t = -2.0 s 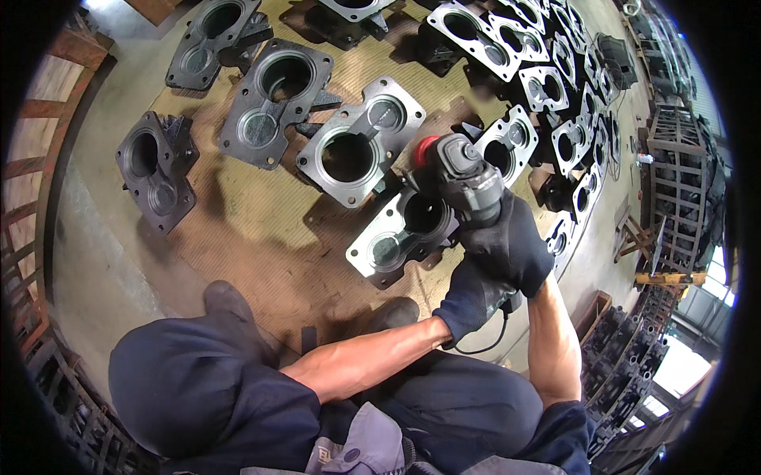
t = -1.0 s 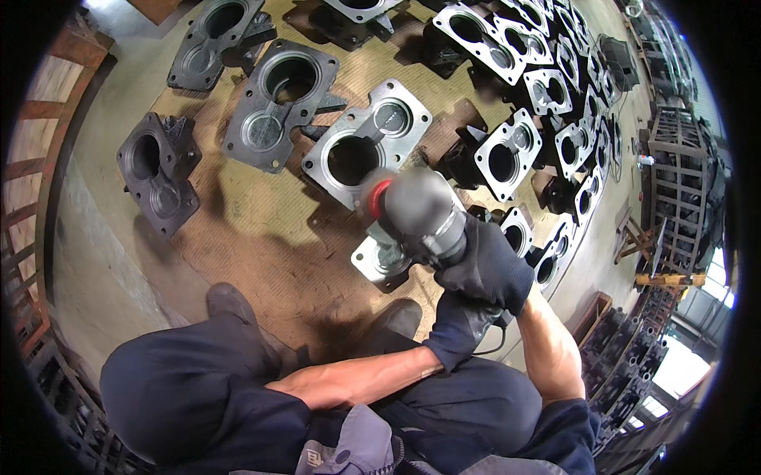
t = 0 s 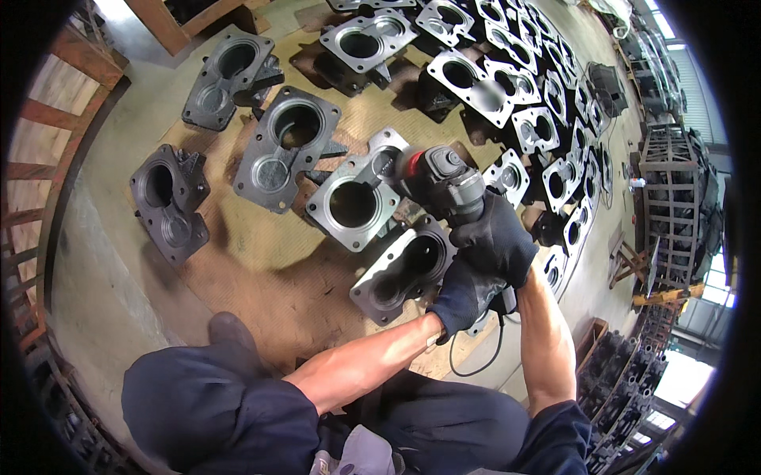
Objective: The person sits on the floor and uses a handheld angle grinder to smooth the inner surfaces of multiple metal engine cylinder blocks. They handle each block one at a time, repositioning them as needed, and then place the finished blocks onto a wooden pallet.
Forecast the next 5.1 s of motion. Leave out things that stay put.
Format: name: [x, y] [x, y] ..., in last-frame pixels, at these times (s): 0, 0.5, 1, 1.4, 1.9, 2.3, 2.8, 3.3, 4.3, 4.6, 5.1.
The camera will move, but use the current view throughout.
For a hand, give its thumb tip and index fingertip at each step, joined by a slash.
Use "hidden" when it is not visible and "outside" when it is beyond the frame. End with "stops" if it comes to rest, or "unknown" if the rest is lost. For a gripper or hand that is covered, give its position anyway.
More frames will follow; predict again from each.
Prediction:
gray angle grinder with red disc hub: [465, 201] [420, 188] [410, 213] [417, 191] [435, 168] [435, 184] [461, 216] [446, 187] [386, 234] [412, 202] [390, 196]
left hand: [509, 273]/[507, 252] [484, 256]/[479, 239] [477, 275]/[471, 255] [480, 261]/[478, 241] [483, 246]/[487, 234] [483, 268]/[490, 249] [497, 298]/[494, 280] [493, 267]/[490, 243] [446, 282]/[445, 266] [479, 279]/[474, 254] [455, 269]/[454, 244]
right hand: [460, 234]/[456, 216] [418, 224]/[415, 196] [410, 253]/[408, 213] [408, 228]/[411, 196] [428, 203]/[423, 187] [428, 218]/[429, 198] [455, 251]/[450, 225] [435, 231]/[432, 209] [393, 274]/[393, 241] [412, 251]/[412, 224] [389, 244]/[390, 215]

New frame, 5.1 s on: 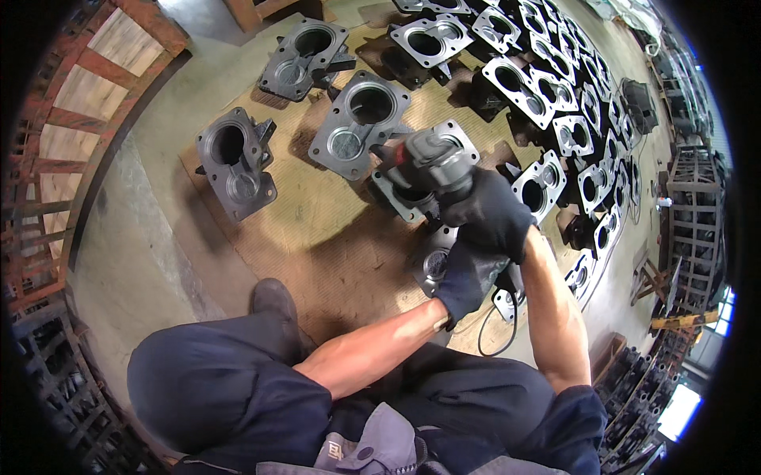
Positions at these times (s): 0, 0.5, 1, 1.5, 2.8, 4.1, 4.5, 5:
gray angle grinder with red disc hub: [451, 178] [467, 238] [459, 242] [506, 206] [408, 125] [423, 81] [419, 100] [427, 83]
left hand: [502, 251]/[502, 229] [509, 309]/[507, 283] [511, 302]/[507, 277] [537, 281]/[536, 267] [476, 195]/[472, 175] [485, 156]/[491, 148] [486, 168]/[490, 157] [493, 158]/[490, 151]
right hand: [450, 217]/[450, 194] [470, 273]/[474, 237] [455, 274]/[465, 239] [501, 240]/[501, 219] [414, 166]/[414, 147] [419, 116]/[419, 105] [421, 130]/[420, 116] [430, 114]/[429, 104]

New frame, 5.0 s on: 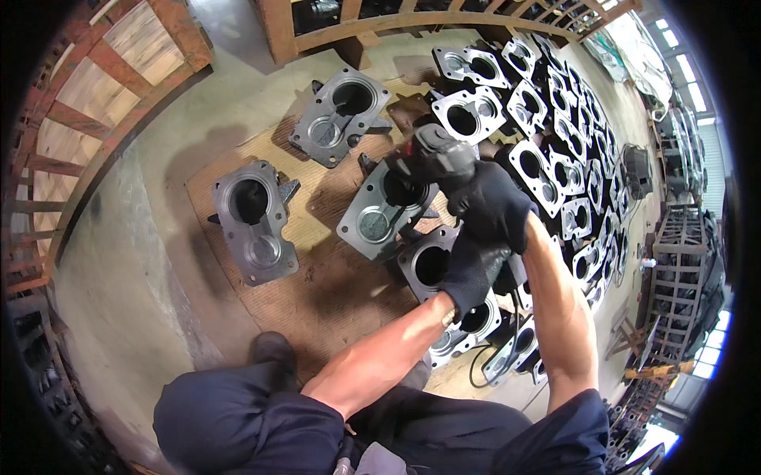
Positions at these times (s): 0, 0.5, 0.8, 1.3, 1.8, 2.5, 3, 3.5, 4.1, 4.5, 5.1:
gray angle grinder with red disc hub: [457, 167] [452, 171] [466, 202] [484, 196] [441, 257] [453, 250] [448, 277] [437, 269] [430, 262] [425, 253] [428, 270]
left hand: [505, 251]/[503, 241] [499, 250]/[496, 240] [508, 278]/[505, 263] [518, 272]/[519, 265] [483, 317]/[482, 294] [495, 320]/[490, 298] [492, 340]/[489, 318] [491, 335]/[487, 313] [489, 329]/[482, 302] [481, 321]/[479, 300] [480, 333]/[478, 310]
right hand: [456, 203]/[456, 190] [450, 206]/[453, 199] [459, 231]/[456, 219] [479, 234]/[478, 222] [439, 294]/[439, 262] [442, 285]/[441, 258] [440, 311]/[444, 277] [429, 299]/[432, 269] [428, 300]/[432, 259] [422, 286]/[428, 257] [422, 298]/[429, 270]

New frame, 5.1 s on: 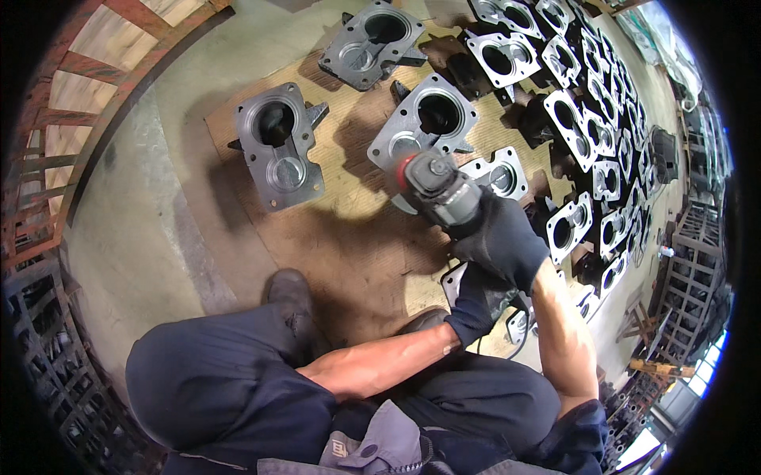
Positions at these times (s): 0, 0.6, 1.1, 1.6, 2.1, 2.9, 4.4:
gray angle grinder with red disc hub: [459, 208] [498, 196] [498, 170] [448, 168] [482, 139] [474, 135] [521, 157]
left hand: [507, 283]/[507, 258] [529, 283]/[529, 250] [533, 256]/[533, 237] [509, 251]/[509, 225] [531, 219]/[532, 199] [532, 216]/[538, 200] [568, 237]/[563, 217]
right hand: [454, 232]/[461, 205] [493, 235]/[495, 204] [491, 207]/[491, 176] [450, 200]/[456, 170] [482, 167]/[482, 143] [478, 165]/[479, 147] [516, 199]/[512, 176]

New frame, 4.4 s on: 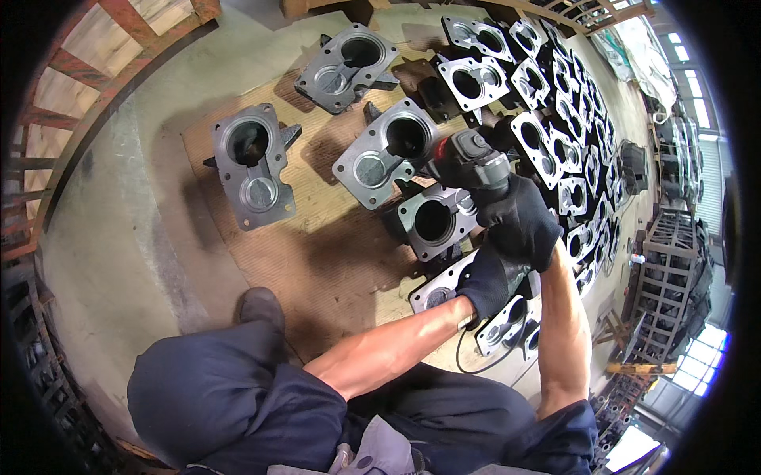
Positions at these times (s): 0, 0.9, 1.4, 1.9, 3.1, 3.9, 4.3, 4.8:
gray angle grinder with red disc hub: [489, 179] [451, 154] [460, 152] [477, 59] [418, 142] [418, 127] [390, 128] [398, 138]
left hand: [535, 253]/[530, 235] [492, 234]/[495, 222] [500, 234]/[502, 217] [489, 171]/[487, 158] [469, 220]/[472, 210] [470, 210]/[475, 204] [445, 214]/[454, 207] [461, 225]/[464, 220]
right hand: [483, 219]/[480, 198] [452, 192]/[445, 173] [454, 189]/[453, 169] [461, 101]/[456, 87] [405, 161]/[412, 134] [404, 149]/[410, 131] [374, 152]/[387, 134] [385, 162]/[395, 136]

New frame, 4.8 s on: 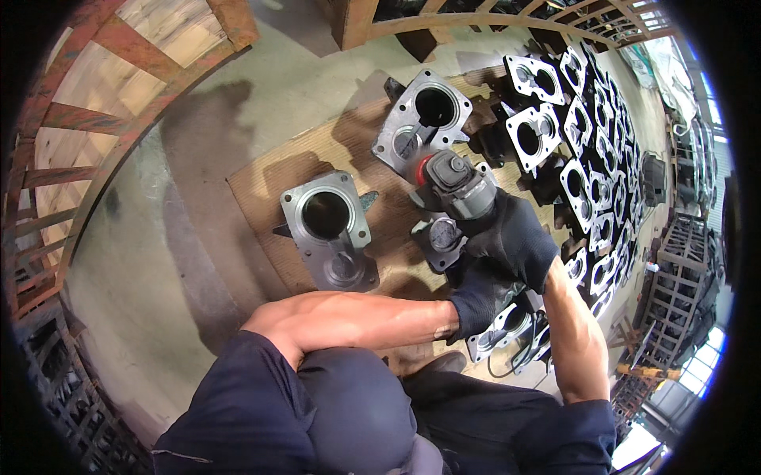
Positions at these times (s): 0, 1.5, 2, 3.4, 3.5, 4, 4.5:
gray angle grinder with red disc hub: [473, 203] [458, 132] [455, 133] [452, 183] [440, 172] [459, 128] [480, 140]
left hand: [520, 286]/[521, 277] [509, 216]/[510, 215] [510, 219]/[512, 209] [501, 268]/[512, 258] [496, 263]/[506, 256] [509, 207]/[513, 208] [520, 229]/[524, 218]
right hand: [469, 241]/[473, 205] [456, 167]/[461, 149] [461, 173]/[461, 151] [457, 220]/[459, 189] [448, 209]/[449, 181] [463, 161]/[461, 142] [480, 177]/[480, 149]

